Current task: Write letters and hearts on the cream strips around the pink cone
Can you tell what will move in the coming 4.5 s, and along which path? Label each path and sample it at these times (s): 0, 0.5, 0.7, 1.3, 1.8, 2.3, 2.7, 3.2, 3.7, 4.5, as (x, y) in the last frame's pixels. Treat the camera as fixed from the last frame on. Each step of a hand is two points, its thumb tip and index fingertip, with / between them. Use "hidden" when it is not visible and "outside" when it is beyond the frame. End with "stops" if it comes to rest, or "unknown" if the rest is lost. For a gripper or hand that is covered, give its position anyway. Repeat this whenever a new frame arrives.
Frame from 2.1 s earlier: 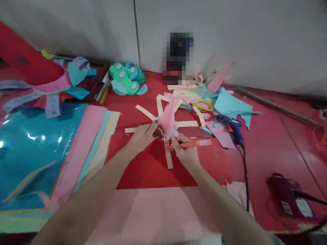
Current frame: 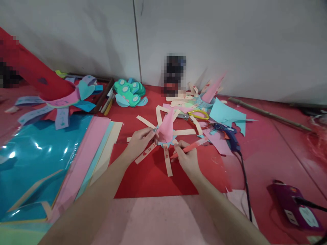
red marker pen: (190, 148) (189, 151) (191, 154) (190, 155) (192, 156) (193, 155) (193, 156) (198, 156) (197, 159) (194, 161)
left hand: (156, 131)/(157, 140) (163, 139)/(163, 150) (160, 135)/(161, 146) (157, 130)/(157, 141) (162, 139)/(164, 151) (163, 140)/(164, 153) (162, 137)/(164, 149) (162, 135)/(160, 145) stops
right hand: (174, 144)/(181, 153) (173, 147)/(179, 158) (174, 147)/(179, 160) (172, 148)/(178, 161) (172, 147)/(179, 161) (175, 148)/(179, 160) (176, 148)/(178, 162) (184, 144)/(180, 157) (183, 147)/(180, 159) (177, 148)/(177, 162)

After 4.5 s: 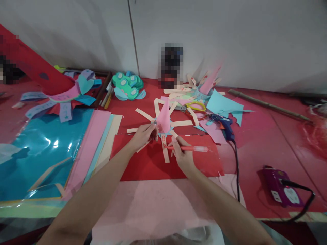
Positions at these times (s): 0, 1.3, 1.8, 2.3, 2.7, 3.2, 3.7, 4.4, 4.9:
red marker pen: (188, 148) (196, 140) (184, 143) (184, 143) (187, 143) (184, 146) (183, 148) (196, 139) (194, 140)
left hand: (157, 124)/(156, 135) (156, 122)/(155, 133) (159, 125)/(161, 133) (160, 129)/(157, 136) (160, 130)/(158, 136) (160, 130)/(161, 134) (162, 134)/(163, 136) stops
right hand: (172, 138)/(173, 150) (185, 128)/(183, 131) (176, 136)/(176, 136) (174, 137)/(175, 137) (179, 137)/(179, 134) (176, 142)/(178, 143) (176, 141)/(175, 143) (186, 128)/(191, 131) (187, 135)/(189, 136)

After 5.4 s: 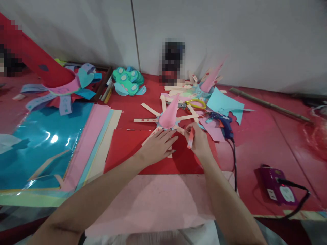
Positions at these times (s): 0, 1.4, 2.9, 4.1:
left hand: (173, 149)/(176, 138) (165, 147)/(169, 141) (164, 147)/(169, 141) (171, 147)/(173, 139)
right hand: (185, 131)/(187, 132) (178, 124)/(177, 132) (171, 128)/(176, 136) (186, 125)/(183, 124)

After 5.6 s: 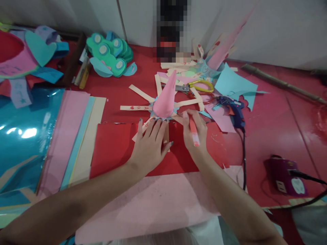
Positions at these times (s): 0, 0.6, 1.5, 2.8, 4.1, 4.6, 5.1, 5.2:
left hand: (169, 139)/(165, 122) (171, 142)/(171, 128) (166, 144)/(165, 146) (165, 144)/(166, 146) (164, 151)/(166, 149) (165, 153)/(166, 153) stops
right hand: (185, 115)/(182, 116) (185, 115)/(182, 116) (174, 120)/(175, 126) (172, 121)/(179, 132) (174, 121)/(180, 131) (176, 117)/(182, 129) stops

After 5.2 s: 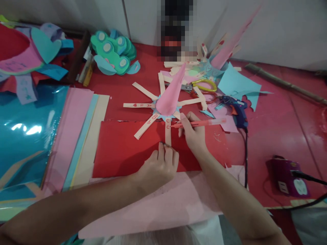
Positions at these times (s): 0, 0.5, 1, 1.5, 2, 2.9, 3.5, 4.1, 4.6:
red marker pen: (198, 123) (198, 124) (198, 128) (199, 127) (205, 130) (203, 126) (199, 135) (197, 126) (194, 127)
left hand: (170, 151)/(168, 150) (172, 153)/(169, 149) (171, 152)/(171, 147) (172, 151)/(170, 147) (172, 138)/(168, 140) (168, 138)/(173, 127) (168, 137)/(168, 122) (166, 136)/(166, 121) (171, 141)/(177, 129)
right hand: (180, 114)/(184, 126) (178, 116)/(184, 128) (176, 119)/(184, 133) (178, 118)/(181, 132) (194, 111)/(191, 114) (185, 115)/(188, 111) (178, 126)/(178, 124) (184, 115)/(186, 111) (180, 118)/(182, 114)

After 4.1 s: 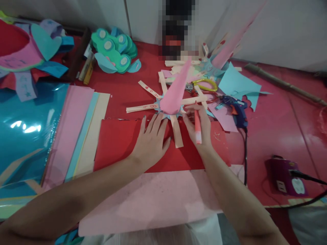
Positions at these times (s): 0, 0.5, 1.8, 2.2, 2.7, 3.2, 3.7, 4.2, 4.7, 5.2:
red marker pen: (197, 125) (195, 127) (202, 130) (202, 129) (201, 129) (203, 131) (203, 130) (201, 128) (199, 123) (198, 123)
left hand: (166, 135)/(166, 120) (171, 140)/(177, 128) (169, 136)/(167, 124) (169, 136)/(167, 124) (168, 136)/(165, 122) (170, 138)/(171, 123) (172, 139)/(175, 129) (172, 140)/(175, 130) (171, 142)/(175, 135) (171, 141)/(176, 134)
right hand: (185, 115)/(187, 110) (180, 117)/(182, 113) (189, 110)/(185, 116) (190, 111)/(186, 115) (190, 111)/(186, 115) (188, 112)/(182, 118) (189, 111)/(185, 116) (189, 111)/(185, 114) (182, 114)/(184, 119) (177, 116)/(185, 122)

